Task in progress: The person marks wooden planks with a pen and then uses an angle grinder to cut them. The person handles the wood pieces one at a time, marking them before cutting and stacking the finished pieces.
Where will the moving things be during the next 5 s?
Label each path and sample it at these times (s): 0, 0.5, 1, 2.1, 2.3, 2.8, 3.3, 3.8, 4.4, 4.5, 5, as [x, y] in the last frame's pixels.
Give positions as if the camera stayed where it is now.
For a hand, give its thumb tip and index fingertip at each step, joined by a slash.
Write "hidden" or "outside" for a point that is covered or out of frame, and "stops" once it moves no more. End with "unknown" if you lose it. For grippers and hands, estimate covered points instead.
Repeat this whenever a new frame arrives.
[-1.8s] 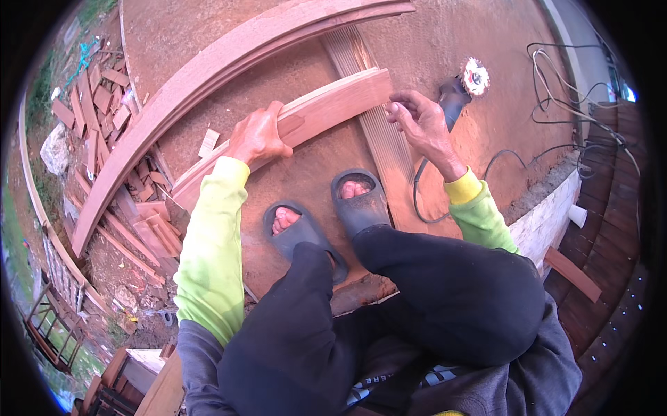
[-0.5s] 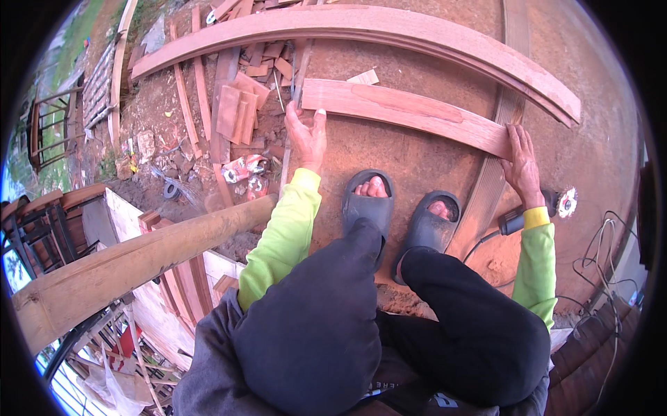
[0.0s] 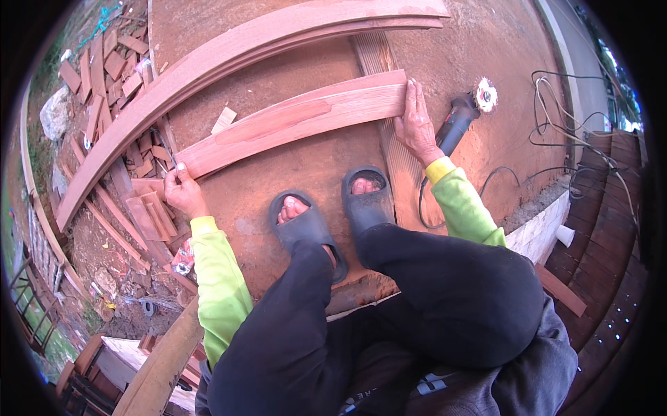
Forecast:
shorter plain wooden plank: hidden hidden hidden hidden hidden [254, 348] [254, 348] [254, 348] [260, 354] [253, 349] [272, 229]
blue pen: hidden hidden hidden hidden hidden hidden [262, 352] [262, 352] [257, 345] [253, 341] [270, 212]
left hand: [180, 163]/[184, 168] [177, 170]/[182, 176] [171, 174]/[172, 177] [174, 171]/[165, 168] [179, 172]/[168, 168] [254, 245]/[239, 235] [274, 319]/[267, 316] [283, 347]/[264, 353] [281, 330]/[253, 339] [280, 326]/[249, 334] [300, 219]/[265, 200]
right hand: [399, 114]/[413, 81] [402, 90]/[400, 92] [399, 89]/[391, 86] [375, 119]/[396, 98] [387, 120]/[400, 97] [374, 166]/[369, 152] [347, 126]/[343, 104] [357, 181]/[352, 162] [353, 175]/[348, 164] [351, 172]/[347, 162] [292, 212]/[274, 199]

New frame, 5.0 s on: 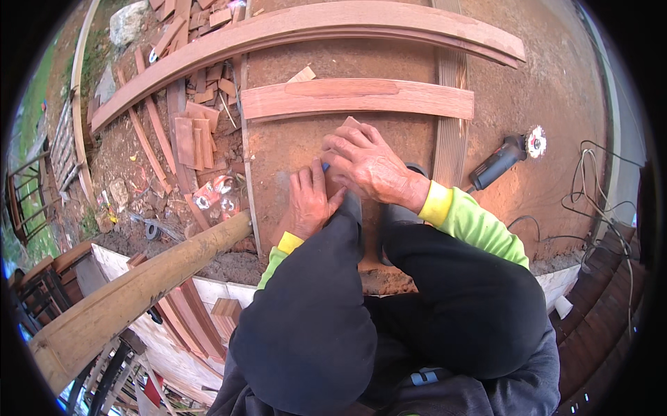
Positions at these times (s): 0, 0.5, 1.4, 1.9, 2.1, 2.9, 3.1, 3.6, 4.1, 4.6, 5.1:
shorter plain wooden plank: [325, 179] [351, 190] [420, 93] [430, 100] [430, 100] [422, 99] stops
blue pen: [325, 166] [364, 176] [480, 137] [474, 131] [476, 129] [470, 128] stops
left hand: [341, 190]/[317, 160] [358, 204]/[348, 169] [389, 114]/[406, 69] [394, 116]/[407, 76] [395, 115]/[406, 76] [383, 110]/[387, 70] stops
right hand: [342, 176]/[331, 158] [375, 184]/[370, 171] [469, 129]/[462, 126] [458, 117]/[458, 118] [459, 116]/[460, 116] [456, 115]/[457, 111] stops

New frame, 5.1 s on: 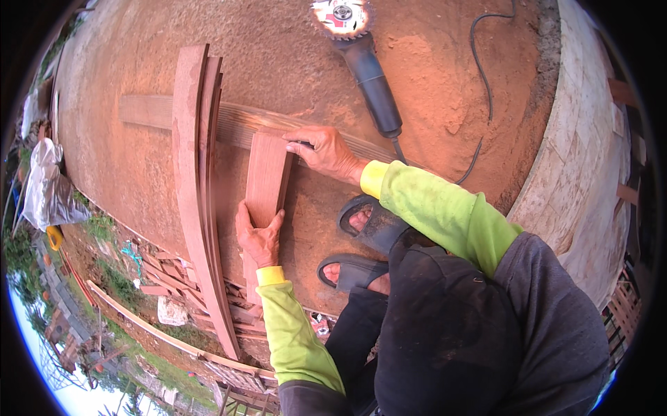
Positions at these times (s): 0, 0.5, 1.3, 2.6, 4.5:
shorter plain wooden plank: [262, 211] [260, 211] [261, 210] [265, 201] [272, 166]
blue pen: [304, 144] [305, 142] [309, 145] [341, 121] [220, 265]
left hand: [280, 212]/[244, 202] [279, 211]/[243, 202] [281, 210]/[243, 199] [289, 197]/[252, 185] [287, 135]/[272, 126]
right hand: [289, 147]/[287, 136] [289, 147]/[286, 137] [295, 147]/[287, 136] [319, 117]/[314, 107] [227, 269]/[225, 262]

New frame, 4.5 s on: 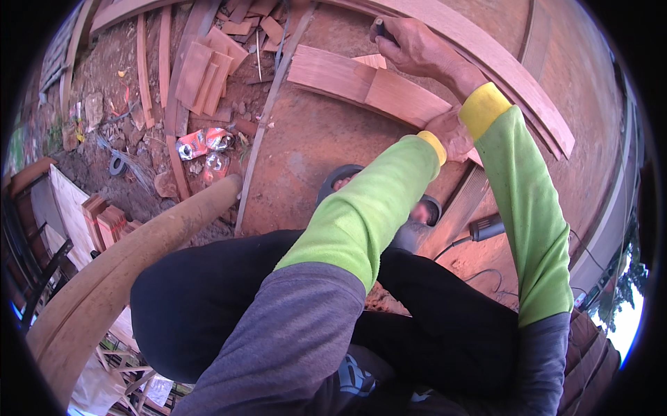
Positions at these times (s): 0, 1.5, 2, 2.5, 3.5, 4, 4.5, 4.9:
reddish plank with oval grain mark: [360, 81] [360, 81] [383, 99] [415, 92] [495, 55] stops
shorter plain wooden plank: [438, 112] [428, 118] [329, 176] [362, 184] [375, 159] [431, 122] [429, 120] [435, 124]
blue pen: [381, 31] [527, 162] [514, 152] [498, 140] [537, 160] [495, 179] [495, 170] [496, 164]
left hand: [479, 154]/[484, 139] [437, 145]/[459, 116] [320, 207]/[353, 155] [362, 207]/[386, 168] [365, 181]/[399, 145] [419, 138]/[455, 113] [425, 138]/[458, 112] [421, 135]/[450, 105]
right hand: [374, 40]/[377, 38] [524, 157]/[523, 147] [452, 154]/[469, 122] [487, 152]/[504, 121] [533, 150]/[540, 139] [495, 172]/[493, 166] [493, 166]/[492, 158] [492, 161]/[490, 157]

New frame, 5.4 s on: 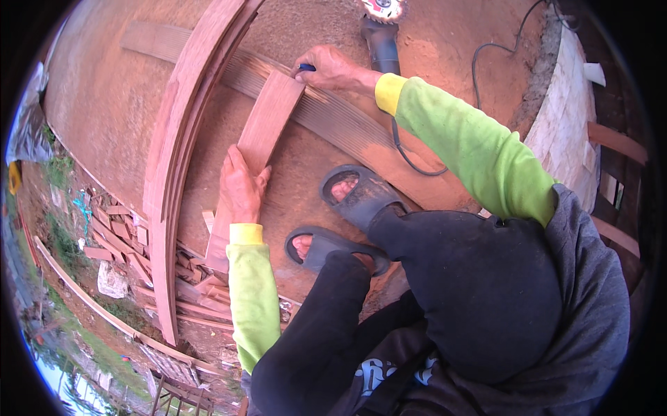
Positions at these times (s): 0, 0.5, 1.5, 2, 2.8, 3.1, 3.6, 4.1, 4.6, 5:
blue pen: [305, 69] [305, 87] [312, 97] [308, 101] [308, 100] [310, 97] [319, 94] [308, 96] stops
left hand: [265, 167]/[234, 145] [256, 181]/[233, 160] [257, 181]/[228, 152] [255, 183]/[224, 153] [255, 182]/[226, 154] [254, 183]/[227, 154] [253, 183]/[229, 154] stops
right hand: [299, 77]/[298, 74] [295, 87]/[291, 82] [297, 98]/[298, 89] [294, 99]/[293, 87] [294, 99]/[293, 87] [296, 97]/[295, 87] [310, 90]/[303, 83] [296, 96]/[292, 86] stops

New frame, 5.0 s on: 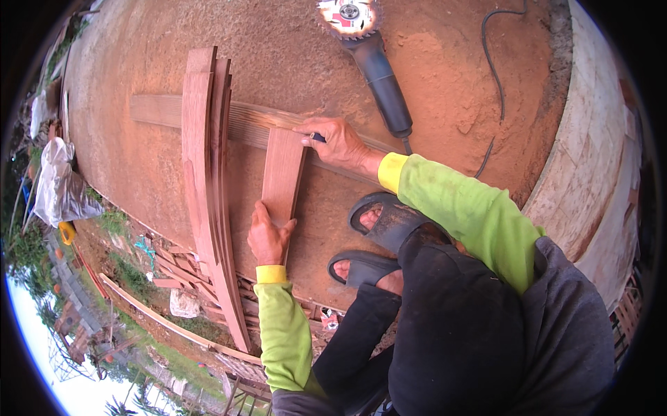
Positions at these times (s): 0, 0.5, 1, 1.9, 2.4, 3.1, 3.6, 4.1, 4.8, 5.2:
shorter plain wooden plank: [277, 204] [276, 204] [276, 203] [278, 206] [283, 195] [285, 196] [293, 189] [294, 188] [286, 196] [293, 185]
blue pen: [317, 137] [319, 135] [325, 130] [316, 123] [333, 90] [245, 266] [267, 264] [268, 263] [244, 265] [268, 265]
left hand: [291, 221]/[262, 205] [290, 220]/[262, 202] [290, 219]/[263, 201] [296, 215]/[269, 199] [296, 200]/[272, 192] [297, 174]/[278, 163] [317, 183]/[319, 179] [317, 181]/[319, 177] [290, 171]/[281, 157] [325, 190]/[322, 181]
right hand: [302, 140]/[298, 130] [304, 137]/[298, 128] [310, 134]/[299, 126] [304, 136]/[285, 116] [299, 82]/[304, 90] [249, 272]/[251, 266] [273, 269]/[272, 264] [275, 267]/[272, 262] [248, 270]/[246, 262] [275, 269]/[272, 262]

